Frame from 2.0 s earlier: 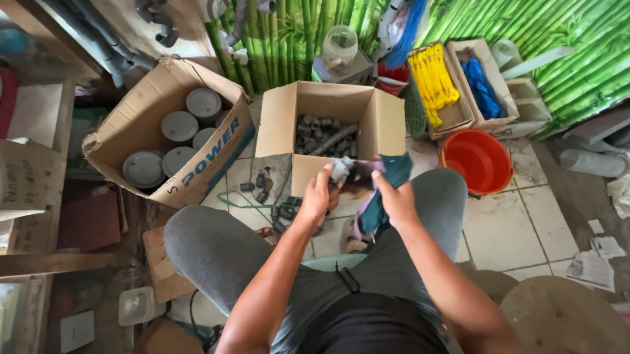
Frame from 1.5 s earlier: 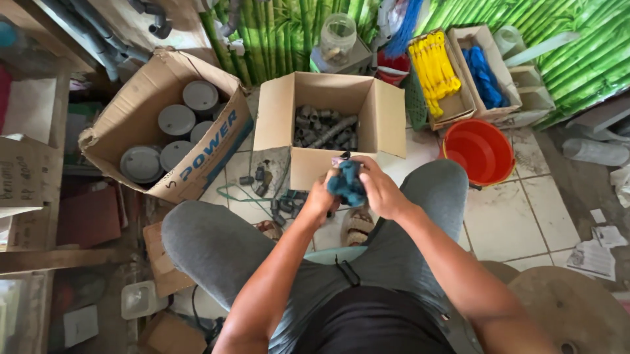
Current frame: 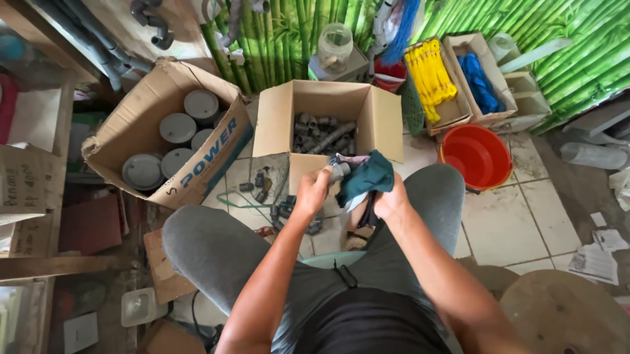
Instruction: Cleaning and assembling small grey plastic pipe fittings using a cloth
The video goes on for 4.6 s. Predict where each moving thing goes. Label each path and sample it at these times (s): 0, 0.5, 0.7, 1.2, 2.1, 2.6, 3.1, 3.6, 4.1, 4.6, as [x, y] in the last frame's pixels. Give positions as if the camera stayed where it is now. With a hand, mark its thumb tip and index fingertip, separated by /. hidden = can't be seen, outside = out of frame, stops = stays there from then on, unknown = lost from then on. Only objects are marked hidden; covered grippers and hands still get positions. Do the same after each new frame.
grey plastic pipe fitting: [337, 172] [330, 179] [333, 180] [334, 177] [327, 175] [323, 178] [325, 179] [321, 171] [322, 175] [329, 174]
multicoloured cleaning cloth: [364, 180] [345, 196] [350, 201] [350, 198] [337, 195] [339, 210] [340, 220] [337, 198] [337, 206] [337, 205]
left hand: [330, 169]/[330, 188] [321, 164]/[328, 183] [323, 165]/[330, 186] [327, 161]/[330, 181] [319, 162]/[327, 177] [313, 165]/[321, 179] [316, 164]/[322, 175] [310, 164]/[320, 175] [309, 162]/[316, 176] [321, 162]/[323, 166]
right hand: [347, 176]/[346, 177] [346, 197]/[339, 180] [346, 188]/[349, 176] [344, 182]/[347, 171] [340, 190]/[338, 182] [334, 197]/[328, 184] [337, 197]/[331, 186] [333, 189]/[324, 177] [332, 191]/[328, 179] [337, 183]/[339, 179]

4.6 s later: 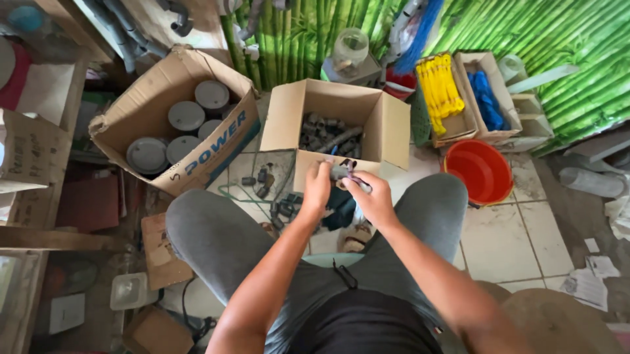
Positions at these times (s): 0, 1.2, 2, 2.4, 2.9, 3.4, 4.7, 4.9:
grey plastic pipe fitting: [337, 172] [335, 161] [355, 170] [340, 165] [349, 174] [358, 172] [355, 171] [356, 165]
multicoloured cleaning cloth: [344, 202] [358, 205] [368, 202] [360, 190] [372, 185] [357, 212] [360, 208] [364, 194]
left hand: [330, 159]/[331, 163] [331, 157]/[331, 169] [350, 168]/[350, 174] [356, 168]/[344, 161] [350, 169]/[349, 182] [355, 169]/[354, 173] [344, 169]/[341, 184] [344, 167]/[342, 185]
right hand: [345, 180]/[347, 176] [364, 187]/[361, 186] [380, 167]/[368, 177] [356, 183]/[358, 178] [369, 172]/[365, 156] [360, 177]/[359, 167] [363, 167]/[360, 154] [350, 172]/[360, 152]

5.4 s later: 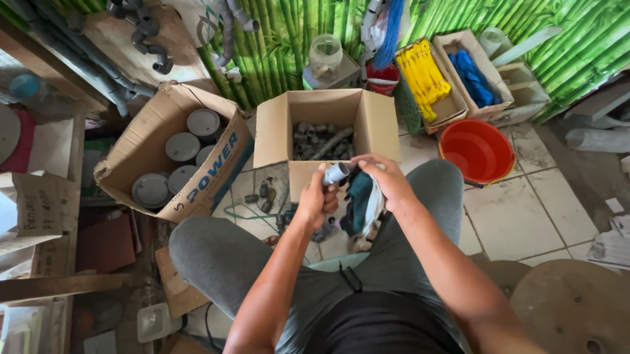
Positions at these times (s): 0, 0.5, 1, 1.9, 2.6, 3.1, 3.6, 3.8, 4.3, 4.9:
grey plastic pipe fitting: [336, 174] [336, 184] [340, 189] [350, 179] [364, 155] [361, 165] [354, 173] [356, 175] [351, 195] [374, 185]
multicoloured cleaning cloth: [362, 202] [353, 202] [378, 187] [371, 206] [364, 191] [371, 197] [369, 202] [369, 202] [372, 214] [363, 200]
left hand: [321, 165]/[330, 191] [325, 168]/[332, 192] [332, 171]/[334, 192] [347, 185]/[333, 182] [327, 173]/[326, 178] [339, 179]/[336, 180] [343, 183]/[342, 181] [345, 181]/[341, 175] [355, 205]/[351, 187] [339, 227]/[333, 198]
right hand: [359, 163]/[352, 157] [340, 192]/[347, 150] [345, 204]/[337, 166] [347, 188]/[343, 171] [368, 159]/[372, 146] [359, 169]/[361, 161] [354, 177]/[357, 177] [352, 184]/[358, 181] [355, 199]/[360, 193] [352, 197]/[360, 190]

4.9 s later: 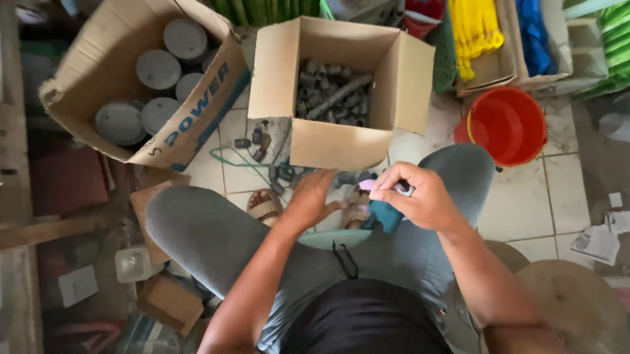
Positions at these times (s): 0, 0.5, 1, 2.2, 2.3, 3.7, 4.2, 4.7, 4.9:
grey plastic pipe fitting: [402, 188] hidden hidden [326, 79] [327, 93] [339, 140] [327, 136] hidden hidden
multicoloured cleaning cloth: [384, 205] [388, 155] [349, 106] [343, 107] [334, 117] [342, 177] [363, 162] [330, 146] [342, 149]
left hand: [341, 206]/[340, 173] [354, 174]/[359, 177] [326, 145]/[332, 145] [295, 125]/[307, 130] [294, 130]/[303, 131] [309, 132]/[314, 146] [321, 136]/[322, 145] [320, 142]/[322, 160] [334, 140]/[336, 151]
right hand: [371, 197]/[382, 191] [387, 128]/[398, 126] [335, 88]/[340, 85] [329, 90]/[335, 71] [328, 103]/[334, 83] [341, 151]/[348, 136] [376, 150]/[379, 113] [327, 168]/[329, 130] [337, 164]/[343, 134]

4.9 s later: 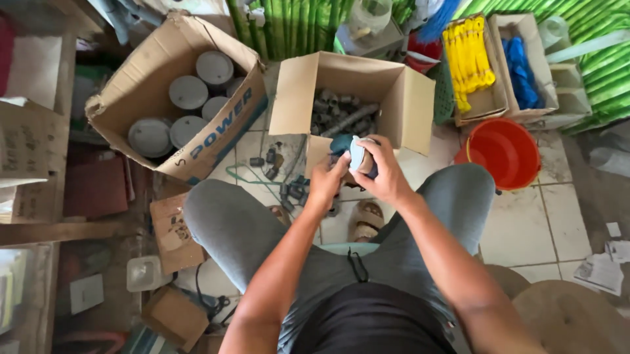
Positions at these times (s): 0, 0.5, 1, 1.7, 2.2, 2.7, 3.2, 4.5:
multicoloured cleaning cloth: [356, 156] [367, 171] [373, 181] [375, 178] [375, 160] [400, 165] [370, 184] [381, 199]
left hand: [348, 152]/[348, 162] [360, 162]/[356, 184] [364, 178]/[353, 179] [349, 159]/[350, 176] [339, 153]/[345, 170] [335, 150]/[342, 172] [339, 156]/[344, 177] [347, 160]/[352, 182]
right hand: [352, 170]/[358, 143] [363, 175]/[369, 154] [374, 150]/[367, 152] [369, 164]/[373, 150] [393, 170]/[382, 146] [388, 144]/[406, 147] [365, 193]/[366, 178] [379, 193]/[388, 134]

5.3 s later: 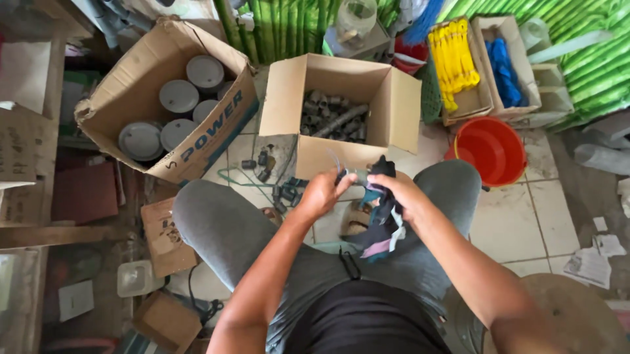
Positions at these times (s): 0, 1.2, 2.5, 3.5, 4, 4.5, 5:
grey plastic pipe fitting: [356, 177] [351, 173] [343, 176] [351, 171] [353, 173] [360, 177] [351, 174]
multicoloured cleaning cloth: [382, 209] [377, 181] [355, 175] [373, 186] [379, 193] [380, 200] [376, 184]
left hand: [354, 176]/[346, 180] [356, 175]/[352, 175] [334, 162]/[343, 185] [346, 165]/[349, 191] [344, 167]/[347, 191] [351, 173]/[351, 189] [342, 166]/[347, 189]
right hand: [368, 176]/[373, 175] [365, 187]/[394, 137] [348, 171]/[343, 157] [376, 155]/[374, 154] [368, 176]/[368, 166] [369, 178]/[371, 166] [364, 178]/[364, 166]

